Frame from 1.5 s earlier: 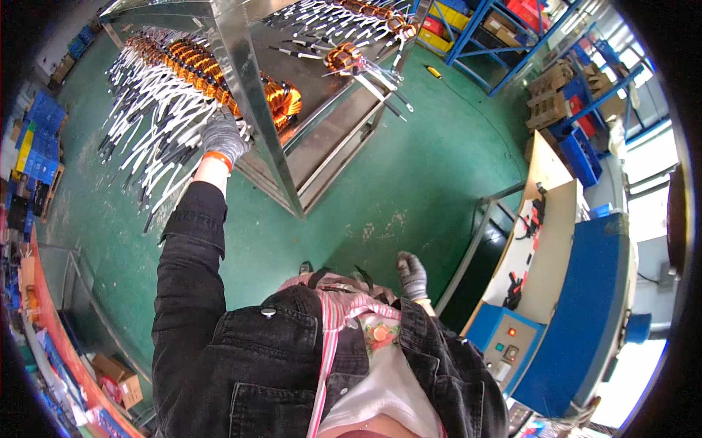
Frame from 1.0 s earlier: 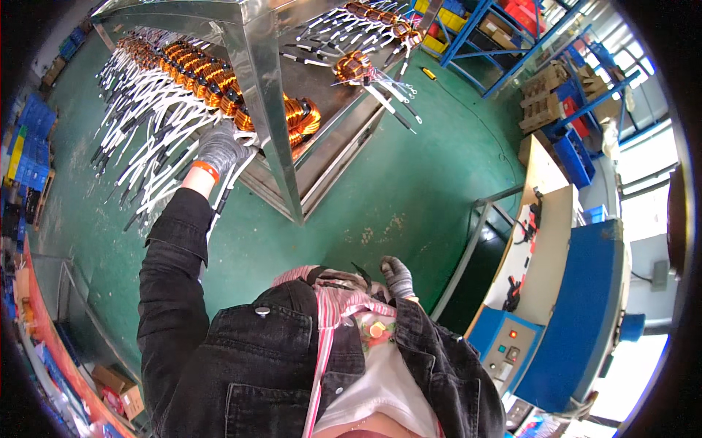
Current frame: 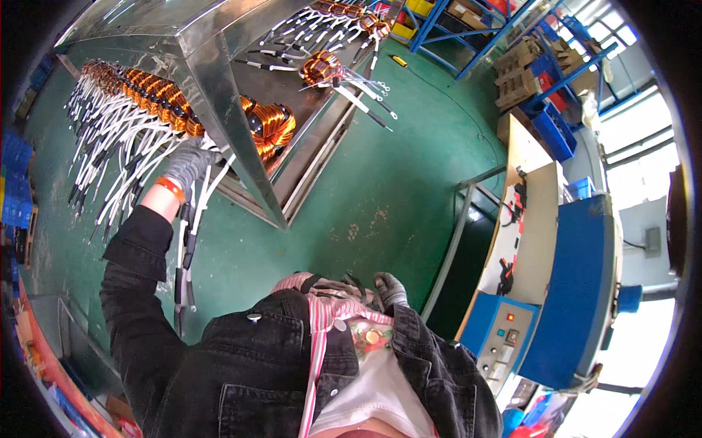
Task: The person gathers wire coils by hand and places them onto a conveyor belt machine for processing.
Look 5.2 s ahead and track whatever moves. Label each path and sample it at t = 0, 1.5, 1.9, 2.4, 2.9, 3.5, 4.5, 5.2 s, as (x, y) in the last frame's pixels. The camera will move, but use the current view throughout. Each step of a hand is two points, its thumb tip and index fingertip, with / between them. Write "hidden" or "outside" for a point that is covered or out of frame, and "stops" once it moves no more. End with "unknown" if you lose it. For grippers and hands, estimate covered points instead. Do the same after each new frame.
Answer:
copper wire coil with white leads: (261, 129) (215, 270) (299, 242) (477, 192) (531, 159) (526, 111) (524, 86) (535, 97)
left hand: (216, 156)/(204, 142) (196, 315)/(192, 300) (276, 282)/(275, 268) (465, 204)/(469, 195) (524, 154)/(524, 153) (520, 101)/(521, 99) (514, 70)/(516, 70) (527, 83)/(530, 84)
right hand: (377, 281)/(376, 276) (249, 242)/(221, 270) (330, 224)/(302, 240) (492, 206)/(469, 193) (544, 189)/(530, 168) (536, 134)/(524, 123) (528, 100)/(525, 98) (531, 106)/(533, 108)

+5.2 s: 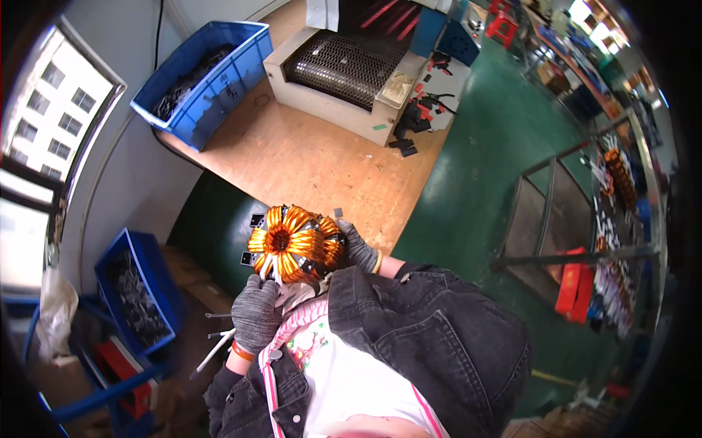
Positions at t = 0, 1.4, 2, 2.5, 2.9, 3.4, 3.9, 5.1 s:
copper wire coil with white leads: (292, 243) (332, 32) (358, 33) (365, 32) (364, 22) (363, 9) (365, 17) (361, 15)
left hand: (282, 297)/(275, 290) (303, 60)/(312, 54) (336, 46)/(344, 40) (355, 38)/(348, 41) (354, 46)/(350, 40) (364, 15)/(366, 12) (314, 59)/(311, 58) (313, 62)/(312, 58)
right hand: (339, 216)/(310, 222) (382, 47)/(360, 50) (397, 43)/(386, 51) (395, 43)/(400, 47) (393, 45)/(394, 45) (394, 110)/(388, 112) (388, 135)/(380, 135) (365, 121)/(358, 125)

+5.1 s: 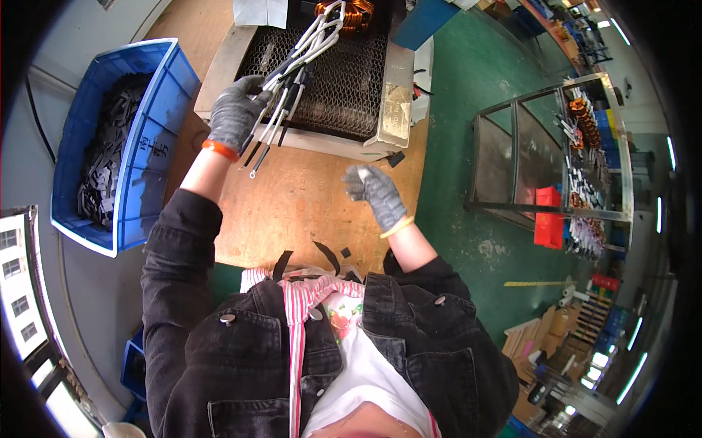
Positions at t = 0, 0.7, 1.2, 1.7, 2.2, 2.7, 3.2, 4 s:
left hand: (268, 93)/(262, 82) (291, 79)/(287, 74) (291, 76)/(285, 73) (224, 163)/(219, 152) (265, 166)/(260, 158) (256, 152)/(253, 146) (261, 147)/(254, 135) (260, 193)/(260, 182)
right hand: (362, 171)/(352, 172) (309, 55)/(300, 60) (309, 55)/(298, 62) (342, 146)/(325, 152) (324, 151)/(308, 159) (334, 170)/(319, 177) (336, 174)/(322, 180) (337, 179)/(323, 184)

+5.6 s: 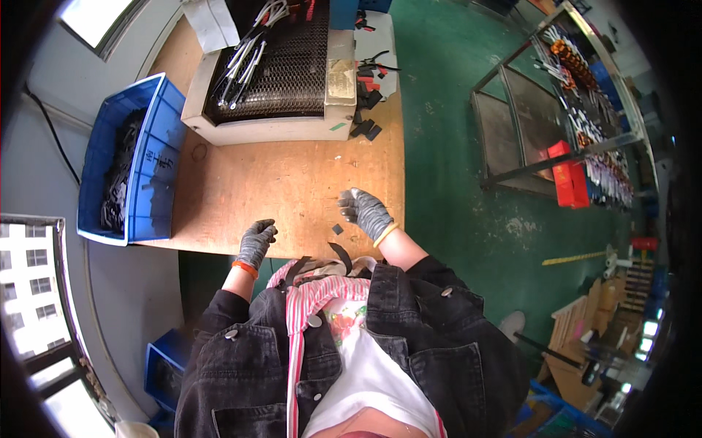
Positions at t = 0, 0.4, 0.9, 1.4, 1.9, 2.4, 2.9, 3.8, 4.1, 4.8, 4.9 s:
steel shelf cart: (559, 115) (559, 115) (559, 115) (559, 115) (559, 115) (559, 115) (559, 115) (571, 126) (576, 131) (576, 136) (575, 138)
left hand: (273, 227)/(274, 221) (282, 236)/(284, 231) (348, 235)/(350, 230) (458, 265)/(456, 258) (471, 241)/(468, 236) (496, 170)/(493, 168) (512, 169)/(508, 166) (501, 193)/(496, 190) (499, 183)/(493, 179) (506, 165)/(501, 160) (505, 156)/(500, 151)
right hand: (356, 189)/(343, 196) (371, 221)/(358, 224) (435, 256)/(422, 254) (505, 284)/(497, 282) (527, 277)/(520, 274) (576, 215)/(571, 212) (611, 143)/(619, 145) (625, 147)/(614, 130) (629, 158)/(615, 141) (631, 169)/(619, 151) (633, 173)/(621, 154)

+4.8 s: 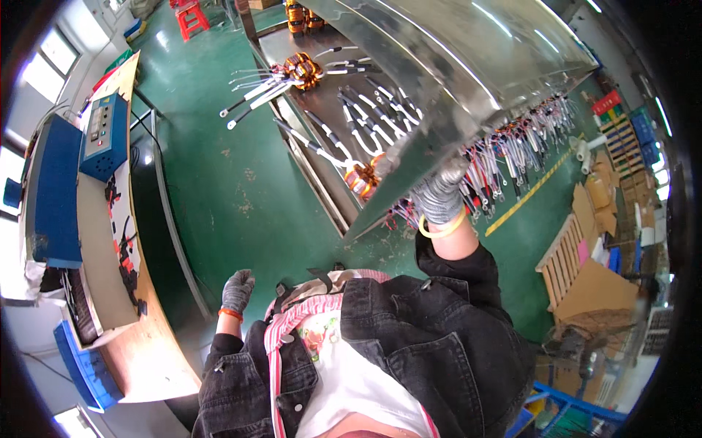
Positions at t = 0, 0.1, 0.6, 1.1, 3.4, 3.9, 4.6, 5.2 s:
copper wire coil with white leads: (295, 15) (295, 15) (295, 15) (295, 15) (295, 15) (295, 15) (295, 15) (274, 37)
steel shelf cart: (406, 99) (399, 99) (390, 102) (373, 88) (296, 63) (232, 37) (254, 20) (254, 20)
left hand: (252, 278)/(249, 272) (240, 274)/(238, 268) (197, 150)/(198, 142) (205, 26)/(205, 31) (200, 21)/(205, 16) (199, 23)/(213, 22) (266, 26)/(281, 10) (269, 24)/(283, 13)
right hand: (475, 168)/(405, 139) (483, 181)/(417, 141) (483, 203)/(503, 182) (454, 178)/(473, 186) (496, 208)/(502, 221) (300, 157)/(333, 160) (203, 88)/(217, 92) (247, 68)/(257, 63)

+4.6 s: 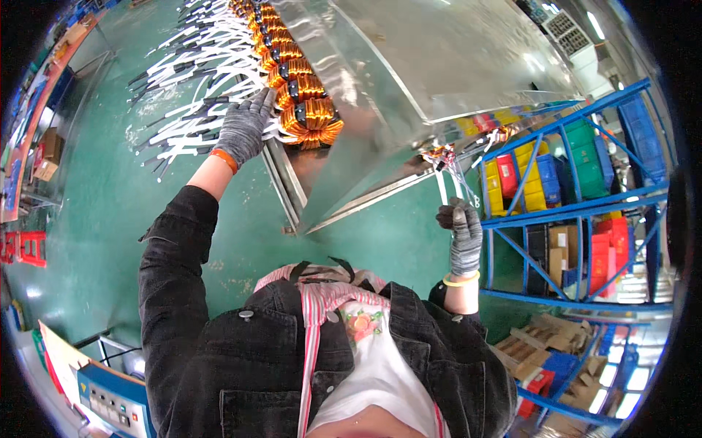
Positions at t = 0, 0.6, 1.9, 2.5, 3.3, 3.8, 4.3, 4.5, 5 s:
copper wire coil with white leads: (311, 123) (322, 127) (230, 204) (279, 360) (433, 372) (458, 380) (435, 397) (420, 402) (414, 403)
left hand: (262, 132)/(271, 94) (268, 126)/(276, 97) (230, 210)/(218, 205) (291, 381)/(287, 390) (468, 379)/(466, 383) (485, 369)/(481, 373) (460, 388)/(457, 391) (444, 395)/(442, 397) (433, 398)/(429, 400)
right hand: (460, 210)/(453, 201) (369, 176)/(372, 162) (375, 174)/(360, 185) (293, 294)/(294, 301) (420, 394)/(439, 390) (446, 410)/(461, 398) (437, 417)/(434, 407) (420, 420)/(418, 409) (411, 413)/(402, 403)

